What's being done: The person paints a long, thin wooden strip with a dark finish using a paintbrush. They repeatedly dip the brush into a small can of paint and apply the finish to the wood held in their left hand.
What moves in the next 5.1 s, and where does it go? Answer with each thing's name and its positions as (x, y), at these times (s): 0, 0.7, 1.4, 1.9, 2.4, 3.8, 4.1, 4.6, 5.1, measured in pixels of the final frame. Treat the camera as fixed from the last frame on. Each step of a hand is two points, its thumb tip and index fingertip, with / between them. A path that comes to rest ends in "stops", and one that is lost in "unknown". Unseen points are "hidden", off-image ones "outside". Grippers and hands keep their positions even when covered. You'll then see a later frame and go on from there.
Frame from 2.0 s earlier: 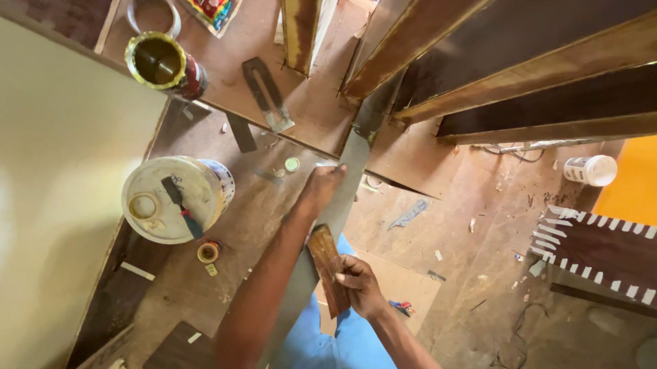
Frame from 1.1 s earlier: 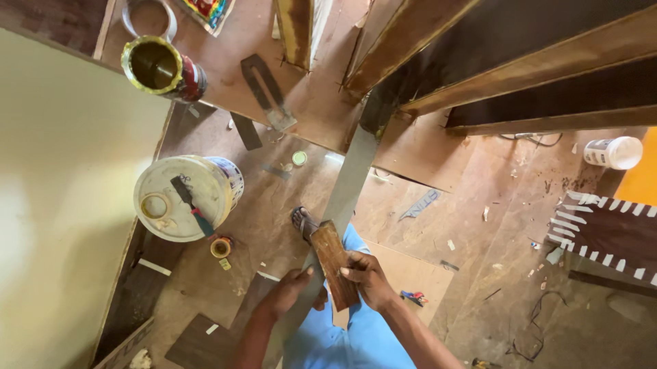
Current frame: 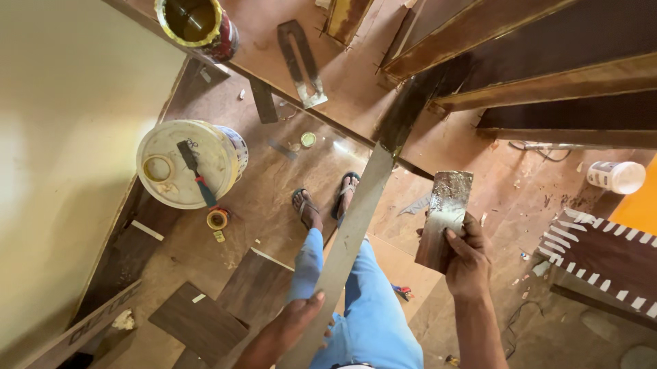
long thin laminate strip: (355, 220) (352, 211) (352, 212) (347, 211) (343, 207) (347, 215) (342, 220) stops
flat brown rectangular spreader: (445, 220) (408, 139) (393, 148) (383, 155) (377, 151) (379, 164) (353, 214) (343, 182) (355, 188)
left hand: (320, 293)/(327, 316) (325, 280)/(319, 279) (325, 278)/(323, 285) (322, 277)/(314, 281) (323, 271)/(317, 271) (329, 263)/(326, 257) (330, 261)/(328, 264) (332, 259)/(328, 266) (332, 256)/(326, 260)
right hand: (448, 233)/(448, 209) (427, 169)/(416, 142) (413, 179)/(398, 150) (406, 182)/(388, 156) (399, 184)/(380, 159) (403, 195)/(380, 167) (385, 236)/(360, 212) (382, 201)/(357, 177) (395, 204)/(371, 182)

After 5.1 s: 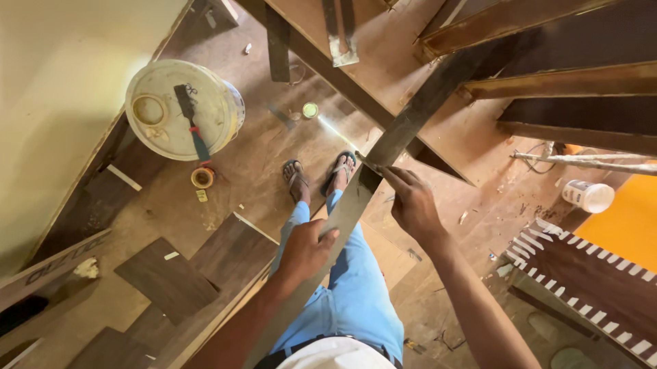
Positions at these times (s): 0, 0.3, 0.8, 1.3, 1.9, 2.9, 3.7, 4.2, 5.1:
long thin laminate strip: (356, 198) (355, 196) (353, 198) (348, 203) (345, 205) (307, 229) (308, 231) (309, 229) (302, 238)
flat brown rectangular spreader: (372, 166) (434, 91) (368, 180) (367, 213) (377, 244) (436, 146) (423, 137) (449, 133) (414, 124)
left hand: (338, 231)/(330, 234) (335, 233)/(324, 235) (341, 229)/(332, 233) (327, 238)/(318, 240) (324, 238)/(314, 237) (242, 314)/(231, 301) (240, 322)/(233, 307) (239, 325)/(230, 321) (242, 323)/(240, 313)
right hand: (409, 189)/(390, 163) (448, 124)/(439, 102) (393, 203)/(375, 176) (384, 234)/(374, 214) (393, 260)/(384, 234) (443, 172)/(445, 159) (431, 169)/(432, 138) (447, 153)/(453, 132) (425, 152)/(421, 127)

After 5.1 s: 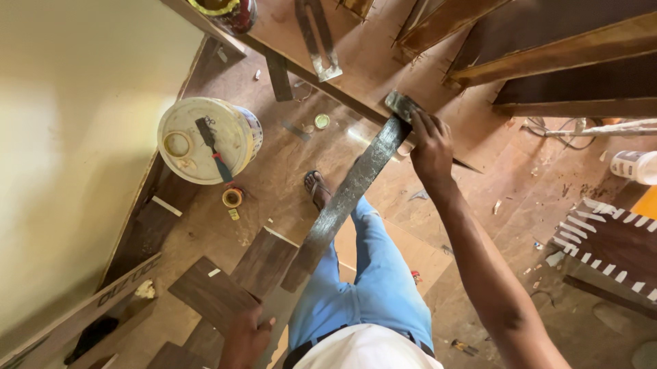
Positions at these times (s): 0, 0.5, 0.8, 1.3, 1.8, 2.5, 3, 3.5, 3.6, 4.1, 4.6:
long thin laminate strip: (320, 236) (316, 235) (331, 223) (338, 212) (333, 212) (345, 212) (368, 189) (367, 178) (366, 185) (374, 161) (390, 124)
flat brown rectangular spreader: (408, 110) (394, 154) (422, 194) (471, 236) (478, 252) (478, 262) (445, 259) (424, 254) (422, 261) (418, 259) (429, 226)
left hand: (273, 320)/(271, 311) (280, 312)/(277, 303) (276, 319)/(263, 307) (286, 296)/(277, 282) (282, 297)/(279, 279) (293, 289)/(290, 272) (352, 216)/(340, 215) (350, 202)/(347, 208) (343, 215)/(347, 211) (360, 180)/(361, 184) (393, 117)/(378, 128)
right hand: (423, 135)/(414, 111) (407, 170)/(392, 146) (429, 213)/(430, 198) (470, 250)/(474, 226) (482, 270)/(484, 240) (481, 280)/(484, 249) (446, 277)/(441, 244) (434, 268)/(418, 244) (432, 272)/(416, 249) (430, 290)/(428, 240) (434, 258)/(444, 210)

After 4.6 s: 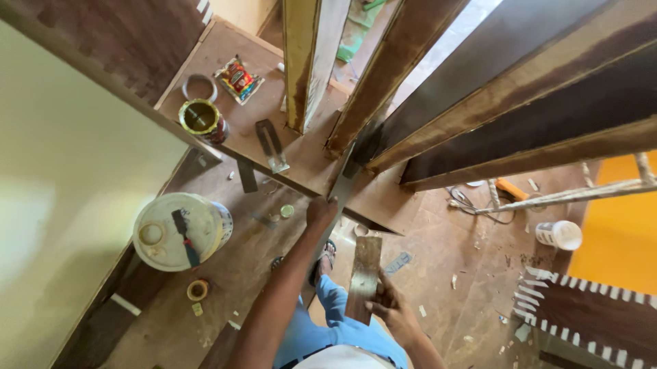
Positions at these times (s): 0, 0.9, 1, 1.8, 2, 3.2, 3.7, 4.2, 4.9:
long thin laminate strip: (335, 200) (326, 213) (322, 217) (266, 311) (299, 261) (319, 263) stops
flat brown rectangular spreader: (363, 279) (379, 259) (379, 259) (315, 237) (338, 233) (209, 132) (205, 136) (206, 136) (239, 129)
left hand: (337, 195)/(328, 204) (328, 204)/(308, 208) (325, 210)/(303, 210) (314, 260)/(315, 267) (348, 269)/(345, 264) (297, 312)/(290, 308) (300, 309)/(292, 306) (299, 311)/(292, 308) (301, 314)/(294, 313)
right hand: (368, 306)/(376, 266) (386, 286)/(382, 246) (386, 283)/(383, 244) (426, 260)/(420, 247) (360, 268)/(355, 254) (229, 126)/(228, 125) (212, 127)/(219, 128) (213, 131)/(213, 132) (258, 125)/(264, 121)

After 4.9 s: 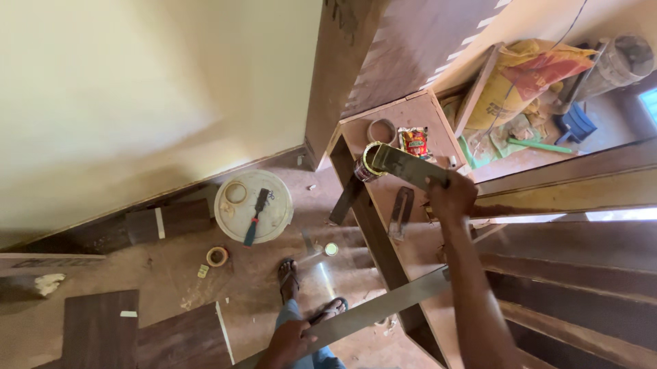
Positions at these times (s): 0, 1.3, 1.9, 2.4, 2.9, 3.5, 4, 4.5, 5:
long thin laminate strip: (372, 311) (375, 316) (379, 324) (399, 271) (389, 276) (373, 293) (393, 283) (398, 277) (381, 290)
flat brown rectangular spreader: (411, 168) (396, 183) (415, 196) (394, 269) (369, 347) (430, 335) (442, 354) (483, 367) (435, 305)
left hand: (315, 339)/(308, 332) (316, 339)/(309, 329) (316, 331)/(310, 322) (321, 327)/(316, 317) (311, 323)/(307, 313) (328, 317)/(324, 298) (331, 313)/(328, 298) (327, 311)/(323, 300) (324, 319)/(328, 297)
right hand: (430, 178)/(435, 178) (414, 197)/(396, 190) (427, 217)/(402, 208) (424, 301)/(386, 292) outside outside/(431, 350) outside/(436, 363) outside/(467, 362) (437, 321)/(442, 307)

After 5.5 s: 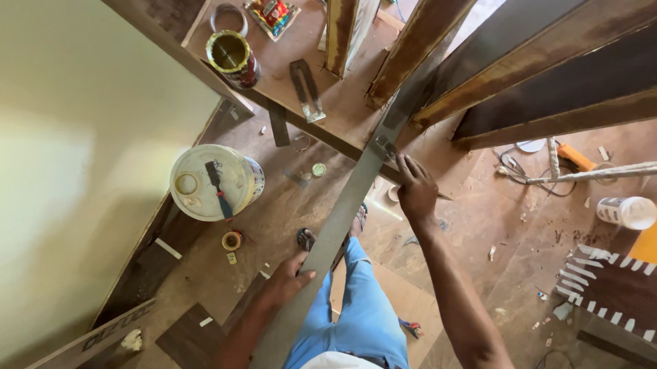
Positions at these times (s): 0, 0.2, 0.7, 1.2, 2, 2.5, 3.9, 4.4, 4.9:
long thin laminate strip: (347, 205) (346, 210) (342, 208) (347, 212) (342, 219) (336, 222) stops
flat brown rectangular spreader: (391, 156) (392, 154) (394, 151) (387, 174) (375, 211) (392, 147) (379, 155) (376, 153) (373, 154)
left hand: (314, 273)/(320, 261) (312, 277)/(323, 262) (312, 264)/(319, 258) (317, 270)/(327, 258) (313, 280)/(318, 281) (297, 293)/(304, 296) stops
right hand: (410, 182)/(400, 155) (405, 182)/(396, 154) (409, 177)/(396, 153) (399, 206)/(386, 177) (392, 234)/(374, 207) (411, 178)/(398, 149) (403, 172)/(380, 149) (398, 174)/(379, 154) (394, 176)/(377, 157)

